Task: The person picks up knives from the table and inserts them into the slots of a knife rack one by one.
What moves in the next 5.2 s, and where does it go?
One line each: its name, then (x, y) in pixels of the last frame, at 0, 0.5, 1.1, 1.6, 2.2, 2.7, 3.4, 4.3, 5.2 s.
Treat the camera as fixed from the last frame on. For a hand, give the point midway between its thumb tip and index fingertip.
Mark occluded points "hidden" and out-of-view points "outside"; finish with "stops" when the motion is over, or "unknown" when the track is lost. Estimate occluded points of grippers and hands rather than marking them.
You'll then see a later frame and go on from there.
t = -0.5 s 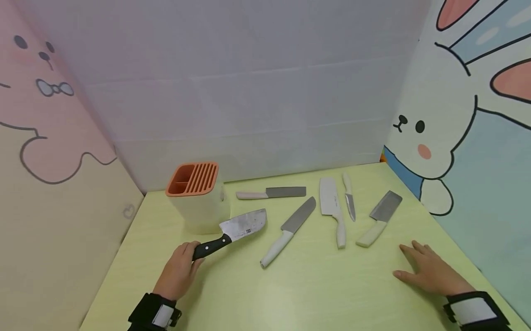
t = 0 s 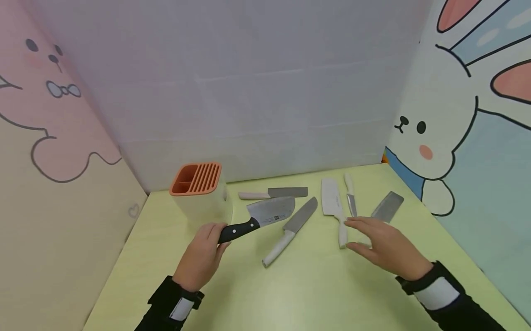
black-handled cleaver: (256, 222) (285, 221) (286, 225) (278, 224) (226, 184) (166, 155) (163, 165) (176, 166) (190, 167)
left hand: (228, 237) (264, 231) (281, 223) (285, 221) (226, 182) (164, 151) (163, 161) (179, 166) (195, 178)
right hand: (346, 235) (287, 228) (288, 229) (280, 227) (288, 229) (301, 243) (311, 267) stops

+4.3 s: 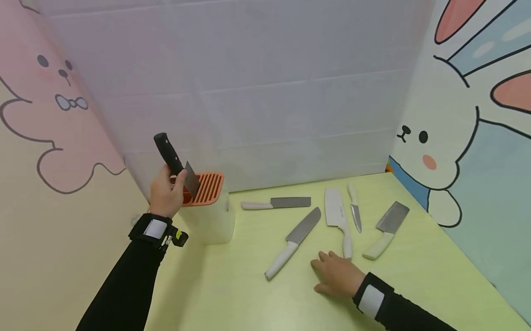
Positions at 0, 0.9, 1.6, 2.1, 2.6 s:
black-handled cleaver: (179, 169) (192, 172) (206, 175) stops
white knife rack with orange top: (207, 208) (210, 206) (220, 218) (218, 219) (212, 219)
left hand: (182, 170) (198, 182) (210, 189) stops

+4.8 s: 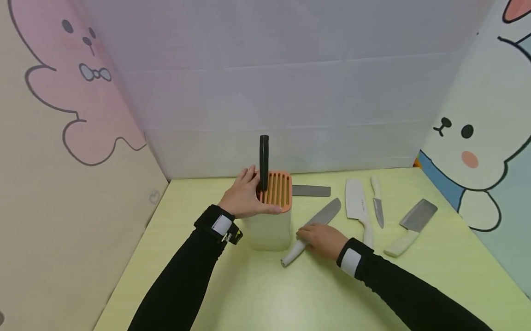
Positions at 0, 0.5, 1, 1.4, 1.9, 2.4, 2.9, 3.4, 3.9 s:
white-handled santoku knife: (305, 235) (308, 231) (314, 226) (321, 217) (333, 190) (333, 167) (338, 126) (324, 101) (302, 103)
right hand: (301, 242) (302, 242) (312, 234) (321, 222) (332, 191) (332, 168) (335, 131) (318, 104) (295, 106)

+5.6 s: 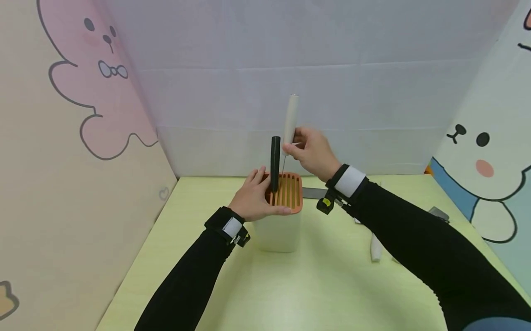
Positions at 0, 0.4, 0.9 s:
right hand: (283, 140) (281, 149) (280, 158)

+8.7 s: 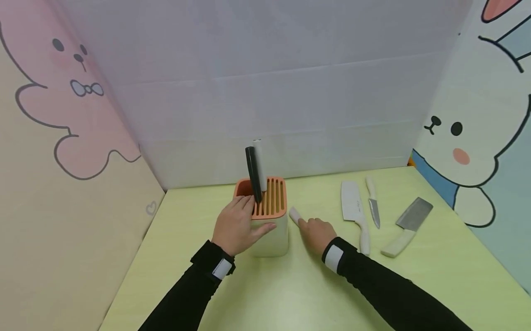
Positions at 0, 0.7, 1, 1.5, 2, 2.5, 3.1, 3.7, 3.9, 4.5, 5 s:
pale pink-handled rectangular knife: (300, 222) (305, 213) (318, 205) (315, 163) (287, 143) (265, 143) (260, 144) (262, 156) (264, 159) (264, 168) (264, 176)
right hand: (305, 228) (303, 211) (307, 188) (312, 145) (287, 127) (265, 128) (258, 135) (263, 149) (264, 154) (264, 170) (263, 179)

